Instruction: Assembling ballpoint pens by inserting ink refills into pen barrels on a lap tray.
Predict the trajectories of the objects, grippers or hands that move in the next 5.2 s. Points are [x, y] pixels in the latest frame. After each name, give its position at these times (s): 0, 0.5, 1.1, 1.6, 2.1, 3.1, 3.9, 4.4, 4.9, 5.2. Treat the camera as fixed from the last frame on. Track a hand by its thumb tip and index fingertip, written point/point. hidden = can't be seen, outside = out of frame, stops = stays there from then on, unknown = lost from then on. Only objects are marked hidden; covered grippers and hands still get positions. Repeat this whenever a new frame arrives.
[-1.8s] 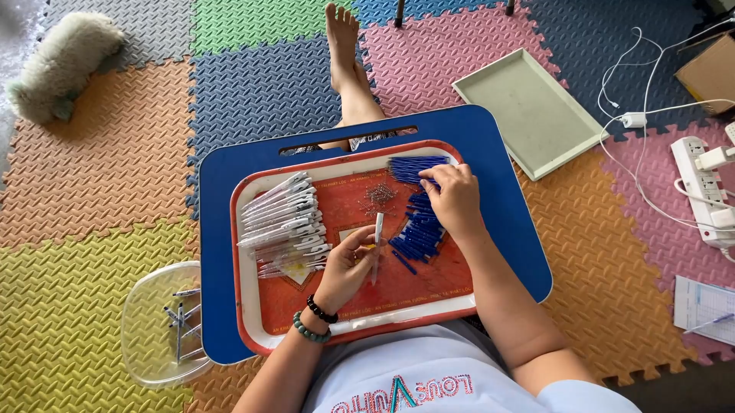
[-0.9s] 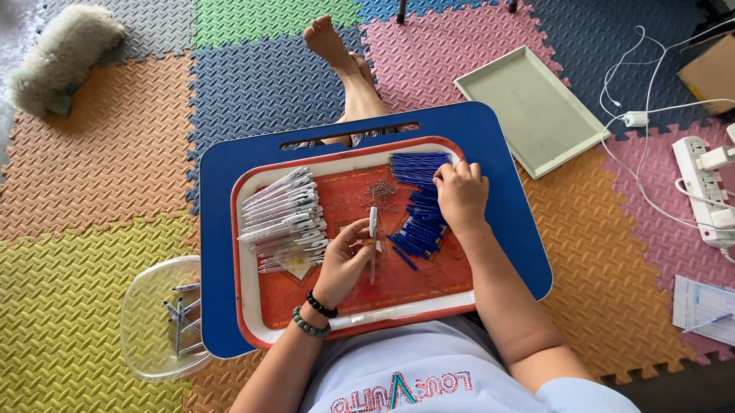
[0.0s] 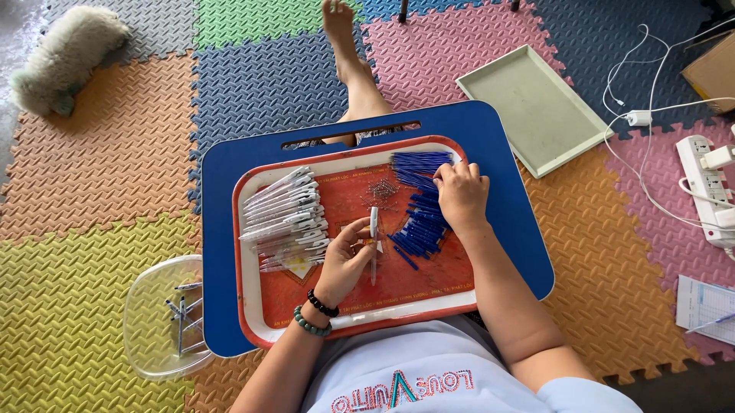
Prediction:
clear pen barrel with white clip: [374, 242] [371, 244] [371, 250] [378, 253] [353, 231] [364, 244] [377, 252] [378, 253] [381, 244] [382, 244]
thin blue ink refill: hidden [394, 185] [390, 201] hidden hidden hidden hidden hidden hidden hidden
left hand: [374, 247]/[371, 217] [369, 247]/[362, 207] [367, 254]/[368, 215] [378, 258]/[381, 225] [353, 232]/[326, 198] [366, 237]/[361, 218] [384, 250]/[382, 228] [385, 249]/[385, 229] [382, 253]/[386, 237] [381, 253]/[385, 237]
right hand: [437, 180]/[439, 179] [412, 175]/[408, 174] [408, 183]/[402, 186] [382, 217]/[383, 214] [386, 240]/[391, 227] [375, 229]/[374, 225] [394, 197]/[391, 190] [381, 212]/[379, 197] [394, 195]/[394, 191] [393, 196]/[396, 193]

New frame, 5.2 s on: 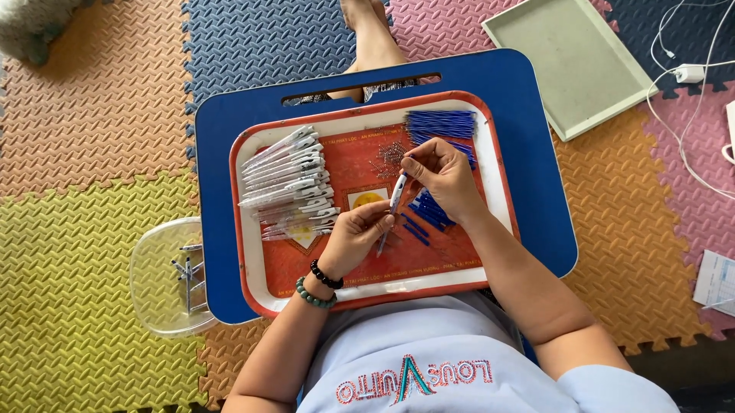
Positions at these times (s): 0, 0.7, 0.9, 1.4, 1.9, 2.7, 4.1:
clear pen barrel with white clip: [392, 211] [388, 211] [388, 210] [344, 208] hidden hidden hidden
left hand: [391, 222]/[396, 204] [387, 219]/[393, 203] [386, 216]/[392, 202] [339, 219]/[340, 193] [175, 272]/[159, 258] [272, 196]/[280, 189] [391, 205]/[397, 189]
right hand: [406, 158]/[410, 155] [402, 160]/[401, 172] [401, 161]/[399, 171] [415, 150]/[421, 154] [404, 169]/[407, 167] [403, 167]/[397, 163] [405, 159]/[405, 160]

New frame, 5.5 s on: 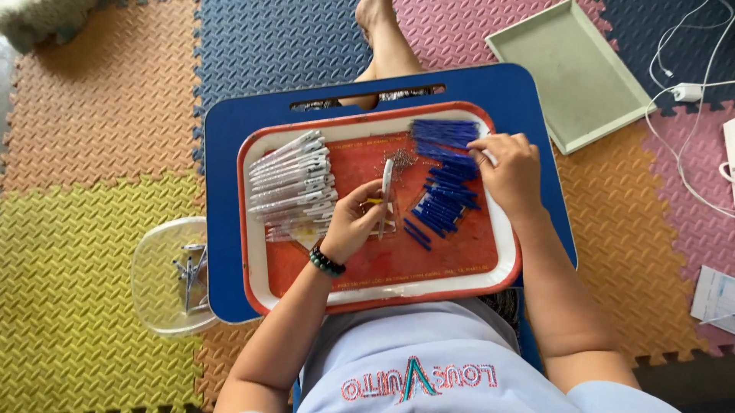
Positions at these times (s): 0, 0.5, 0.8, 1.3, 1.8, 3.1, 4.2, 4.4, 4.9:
clear pen barrel with white clip: [384, 197] [387, 198] [394, 210] [392, 205] [386, 203] [397, 213] stops
left hand: [386, 205]/[388, 181] [383, 207]/[386, 182] [392, 217]/[401, 194] [392, 214]/[398, 189] [386, 208]/[389, 181] [396, 221]/[402, 190] [394, 221]/[397, 182] stops
right hand: [468, 153]/[470, 149] [454, 161]/[451, 161] [468, 129]/[458, 135] [421, 166]/[409, 157] [451, 176]/[453, 170] [416, 159]/[419, 144] [405, 178]/[407, 143] stops

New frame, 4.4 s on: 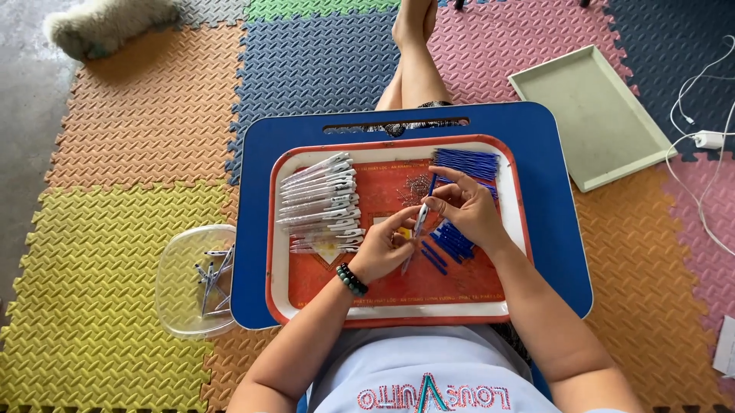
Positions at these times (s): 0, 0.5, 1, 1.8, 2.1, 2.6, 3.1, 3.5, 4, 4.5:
right hand: [427, 203]/[431, 168] [429, 199]/[433, 168] [430, 200]/[434, 169] [428, 201]/[432, 170] [427, 202]/[433, 173] [430, 198]/[438, 170] [431, 193]/[437, 174] [438, 188]/[441, 178] [435, 187]/[434, 184] [433, 190]/[428, 191]

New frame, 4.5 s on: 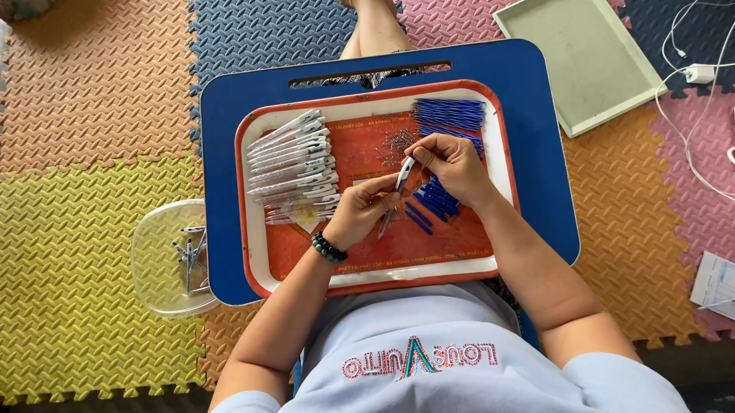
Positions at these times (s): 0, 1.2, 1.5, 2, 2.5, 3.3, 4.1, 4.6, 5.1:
clear pen barrel with white clip: [395, 195] [168, 203] hidden hidden hidden [340, 175] [399, 203] [394, 201] [390, 201]
left hand: [400, 196]/[403, 172] [176, 207]/[159, 188] [196, 218]/[187, 201] unknown
right hand: [414, 149]/[409, 150] [402, 161]/[407, 156] [408, 161]/[410, 155] [411, 151]/[405, 142] [415, 148]/[407, 137] [412, 146]/[410, 133] [405, 164]/[407, 160] [460, 132]/[463, 124] [461, 123]/[463, 125]

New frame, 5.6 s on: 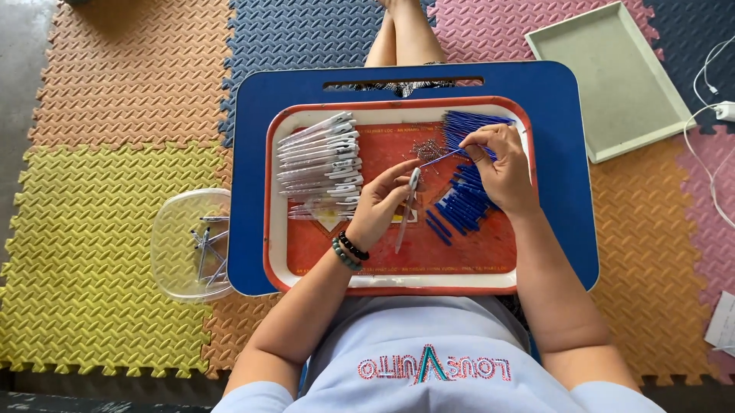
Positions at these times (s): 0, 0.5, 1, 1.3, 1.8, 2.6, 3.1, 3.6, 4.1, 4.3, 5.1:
clear pen barrel with white clip: [407, 209] [417, 219] [386, 187] [389, 189] [388, 190] [406, 192] [411, 204] [415, 208] [413, 204] [410, 203] [392, 195]
thin blue ink refill: [443, 157] [447, 173] hidden hidden hidden hidden hidden hidden hidden hidden hidden
blue pen plunger: hidden hidden hidden hidden hidden [421, 144] [431, 152] [429, 161] [424, 160] [419, 157] [399, 145]
pile of blue pen plungers: [463, 200] [463, 200] [459, 190] [452, 172] [432, 170] stops
left hand: [406, 186]/[414, 159] [422, 202]/[434, 177] [378, 167]/[381, 139] [382, 168]/[385, 139] [382, 168]/[385, 140] [397, 173]/[397, 139] [409, 186]/[415, 158] [412, 188]/[420, 167] [411, 182]/[416, 165] [408, 181]/[413, 164] [388, 168]/[392, 149]
right hand: [463, 144]/[460, 146] [454, 153]/[464, 144] [439, 251]/[420, 232] [420, 209]/[401, 190] [454, 144]/[451, 138] [427, 140]/[428, 138] [436, 146]/[440, 130] [431, 146]/[431, 138] [427, 149]/[422, 147] [423, 150]/[418, 153] [447, 130]/[447, 129]

